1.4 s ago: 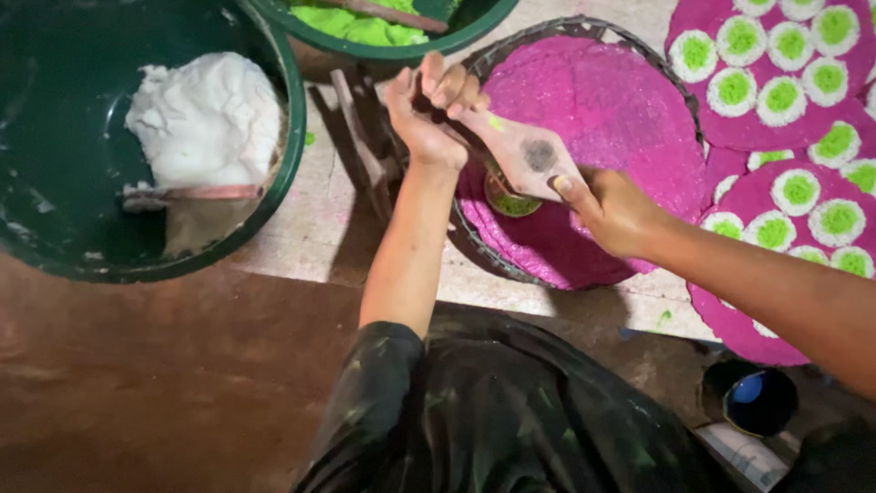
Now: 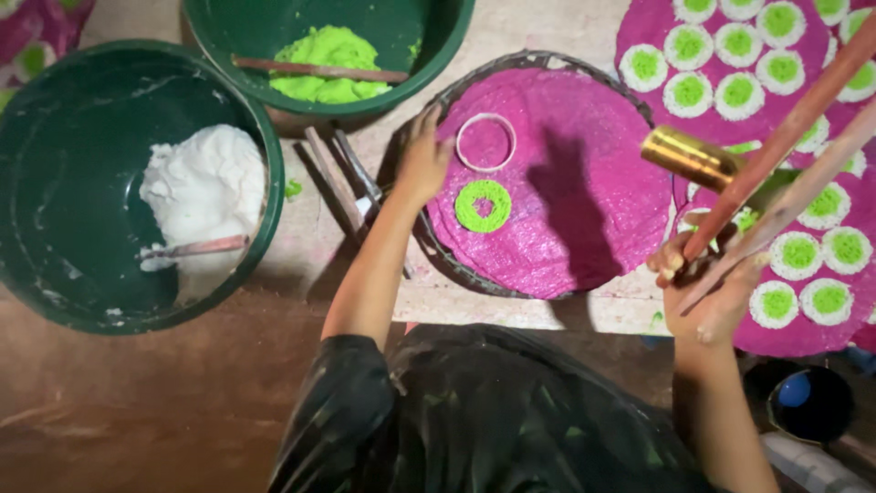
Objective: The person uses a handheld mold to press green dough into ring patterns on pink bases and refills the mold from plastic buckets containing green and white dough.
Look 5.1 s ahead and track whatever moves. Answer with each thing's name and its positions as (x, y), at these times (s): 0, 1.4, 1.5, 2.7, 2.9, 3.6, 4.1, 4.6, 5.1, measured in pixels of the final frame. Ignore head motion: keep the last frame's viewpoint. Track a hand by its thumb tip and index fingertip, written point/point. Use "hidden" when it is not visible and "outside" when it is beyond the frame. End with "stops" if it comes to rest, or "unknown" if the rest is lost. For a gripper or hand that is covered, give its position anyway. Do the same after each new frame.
wooden dough press with brass nozzle: (760, 192) (510, 162) (492, 156) (582, 121) (491, 243) (174, 251) (88, 78) outside outside
wooden spatula for green dough: (322, 70) (322, 70) (322, 70) (322, 70) (322, 70) (322, 70) (322, 70) (244, 52) (291, 2)
left hand: (453, 134)/(438, 94) (405, 93)/(425, 114) (389, 93)/(405, 116) (475, 185)/(454, 149) (510, 237)/(506, 180) (116, 263)/(152, 240) (168, 142)/(182, 133) outside outside
right hand: (776, 263)/(692, 238) (556, 165)/(575, 204) (527, 162)/(547, 185) (609, 167)/(604, 160) (576, 286)/(592, 237) (371, 301)/(402, 269) outside (246, 46)/(251, 33) (303, 2)/(299, 2)

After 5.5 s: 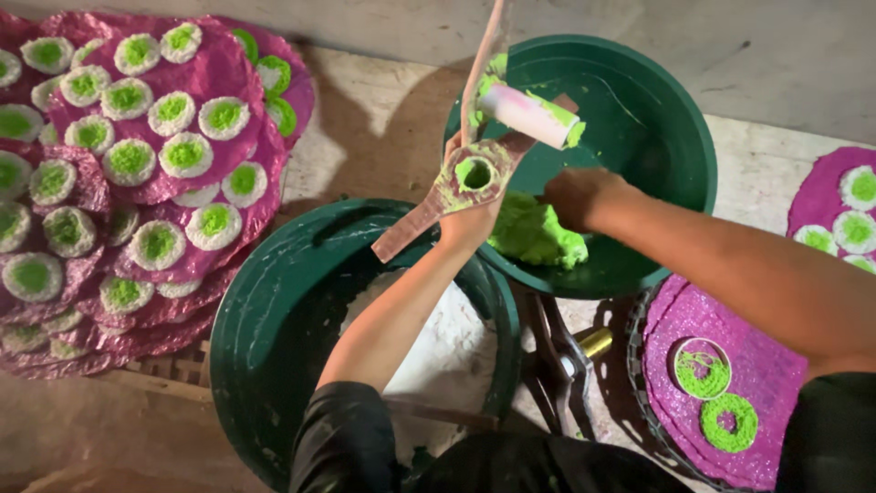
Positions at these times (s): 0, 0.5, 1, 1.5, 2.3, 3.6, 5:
wooden dough press with brass nozzle: (474, 167) (477, 159) (536, 204) (541, 218) (505, 175) (481, 158) (689, 291)
wooden spatula for green dough: (545, 200) (529, 242) (662, 222) (666, 219) (668, 192) (679, 177) hidden
left hand: (509, 164)/(488, 138) (510, 162)/(489, 134) (560, 228)/(564, 169) (550, 251)/(553, 213) (524, 190)/(516, 154) (517, 162)/(503, 115) (610, 329)/(641, 303)
right hand: (566, 207)/(542, 205) (561, 268)/(555, 265) (683, 244)/(660, 238) (620, 255)/(608, 237) (664, 208)/(653, 202) (673, 192)/(671, 180) (843, 285)/(804, 216)

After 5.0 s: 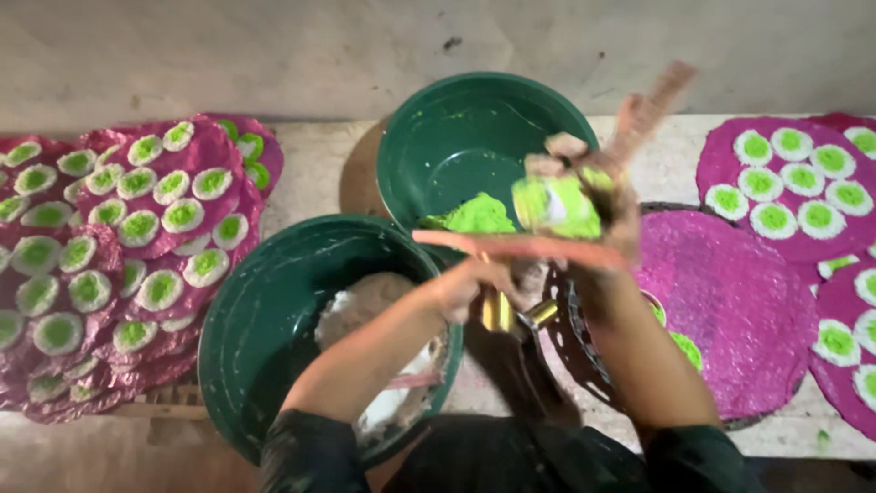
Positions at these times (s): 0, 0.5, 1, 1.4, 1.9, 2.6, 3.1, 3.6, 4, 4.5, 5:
wooden dough press with brass nozzle: (541, 233) (669, 426) (804, 369) (816, 337) (790, 378) (747, 341) (726, 353) outside outside outside (741, 289)
small white ring mold: (653, 310) (653, 310) (653, 310) (653, 310) (653, 310) (653, 310) (653, 310) (672, 362) (679, 362) (678, 306) (679, 305)
round woven tray with pink sheets: (691, 312) (691, 312) (691, 312) (674, 331) (715, 321) stops
left hand: (504, 285)/(529, 262) (683, 472)/(674, 419) (803, 415)/(807, 359) (586, 317)/(580, 284) (661, 278)/(722, 262) (640, 257)/(659, 270) (616, 268)/(638, 279) (707, 369)/(678, 298) (700, 392)/(691, 315) (707, 327)/(677, 263) (625, 221)/(654, 233)
right hand: (607, 189)/(584, 152) (751, 472)/(742, 424) outside/(803, 399) outside/(836, 375) outside/(824, 452) (805, 369)/(800, 406) (776, 375)/(777, 424) outside/(872, 379) outside outside/(852, 387) (784, 294)/(786, 345)

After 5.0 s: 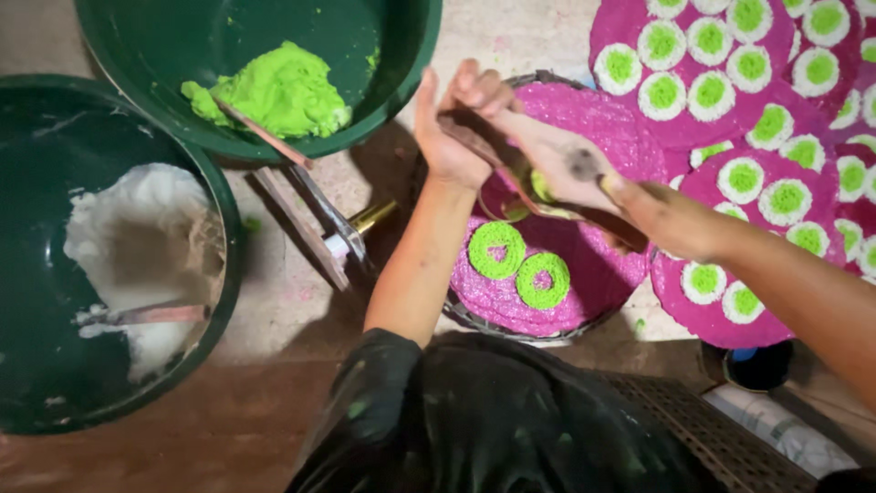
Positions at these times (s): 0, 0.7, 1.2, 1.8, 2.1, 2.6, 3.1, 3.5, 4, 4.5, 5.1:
wooden dough press with brass nozzle: (561, 171) (535, 147) (549, 165) (742, 217) (759, 251) (779, 265) (767, 258) (762, 264) (761, 264) stops
small white ring mold: (504, 196) (504, 196) (504, 196) (504, 196) (504, 196) (504, 196) (504, 196) (509, 178) (504, 175) (501, 173) (493, 166)
left hand: (425, 71)/(462, 92) (415, 66)/(439, 83) (448, 88)/(467, 103) (532, 214)/(534, 160) (535, 192)/(533, 186) outside/(356, 15) (479, 191)/(524, 123) (496, 216)/(538, 134) (495, 216)/(535, 173) (502, 208)/(537, 177) (522, 204)/(498, 132)
right hand: (608, 175)/(605, 231) (574, 167)/(577, 182) (599, 184)/(600, 209) (789, 278)/(698, 264) (787, 313)/(711, 278) (795, 311)/(734, 295) (788, 321)/(718, 288) (782, 322)/(709, 304) (783, 328)/(709, 300) (775, 328)/(703, 295) (772, 329)/(705, 289)

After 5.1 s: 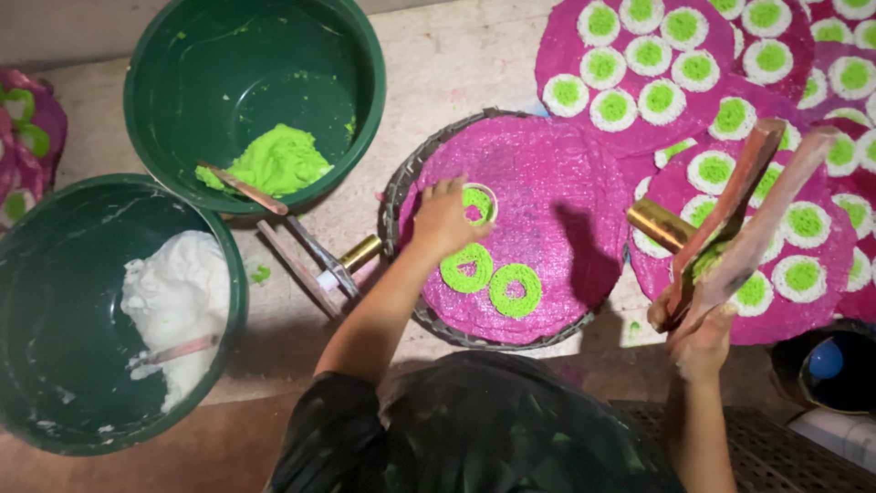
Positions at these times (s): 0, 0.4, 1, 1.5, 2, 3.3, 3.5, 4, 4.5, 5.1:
wooden dough press with brass nozzle: (714, 251) (687, 241) outside (108, 374) outside (72, 127) (67, 116) (98, 131) (24, 85) (29, 123)
small white ring mold: (472, 205) (473, 144) (469, 159) stops
wooden spatula for green dough: (246, 190) (246, 190) (246, 190) (246, 190) (246, 190) (131, 119) (89, 129) (110, 120) (100, 101) (179, 144)
left hand: (490, 232)/(460, 174) (546, 201)/(537, 99) (377, 490)/(371, 459) outside/(88, 359) outside (94, 150)/(59, 79) (79, 136)/(69, 92) (121, 142)/(101, 87) (56, 95)/outside (49, 114)/outside
right hand: (741, 315)/(679, 287) (691, 303)/(652, 286) outside/(464, 471) (264, 403)/(284, 354) (21, 160)/outside (136, 132)/(153, 131) (86, 120)/(80, 113) (109, 140)/(111, 133) (112, 125)/(89, 95) (157, 153)/(157, 155)

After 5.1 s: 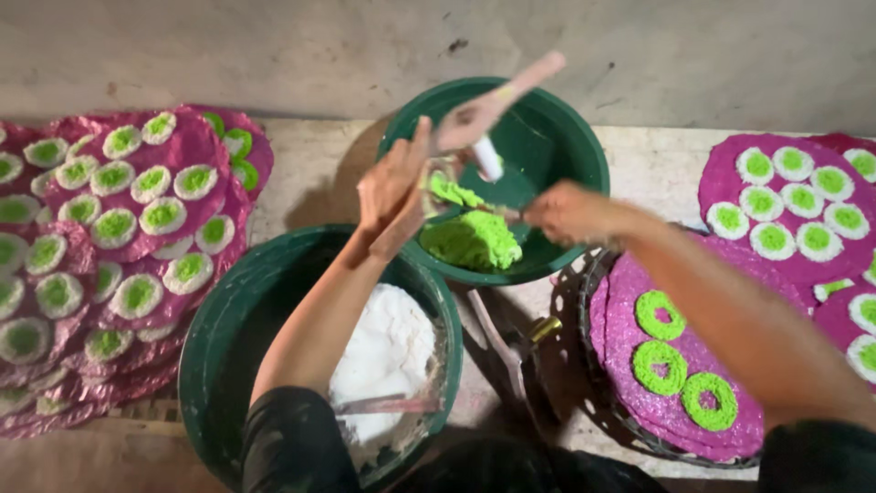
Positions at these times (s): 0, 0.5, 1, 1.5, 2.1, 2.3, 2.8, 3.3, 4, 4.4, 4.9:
wooden dough press with brass nozzle: (424, 178) (364, 165) (533, 206) (786, 384) outside outside outside outside (829, 397) (839, 401) (766, 344)
small white ring mold: (686, 268) (686, 268) (686, 268) (686, 268) (686, 268) (686, 268) (686, 268) (686, 268) (701, 359) stops
wooden spatula for green dough: (520, 215) (556, 201) (559, 240) stops
round woven tray with pink sheets: (698, 345) (698, 345) (698, 345) (698, 345) (698, 345) (698, 345) (688, 336) (726, 344) (735, 342) stops
left hand: (441, 175)/(419, 119) (401, 183)/(397, 166) (530, 263)/(547, 237) (739, 412)/(753, 366) outside (844, 461)/(853, 420) (603, 285)/(601, 269) (658, 386)/(621, 344) (750, 367)/(709, 304) (733, 333)/(763, 306) (648, 277)/(664, 269)
right hand: (522, 221)/(503, 221) (563, 216)/(564, 213) (597, 209)/(560, 192) outside outside outside outside/(870, 462) outside outside/(815, 436) outside/(816, 453) (826, 360)/(796, 383)

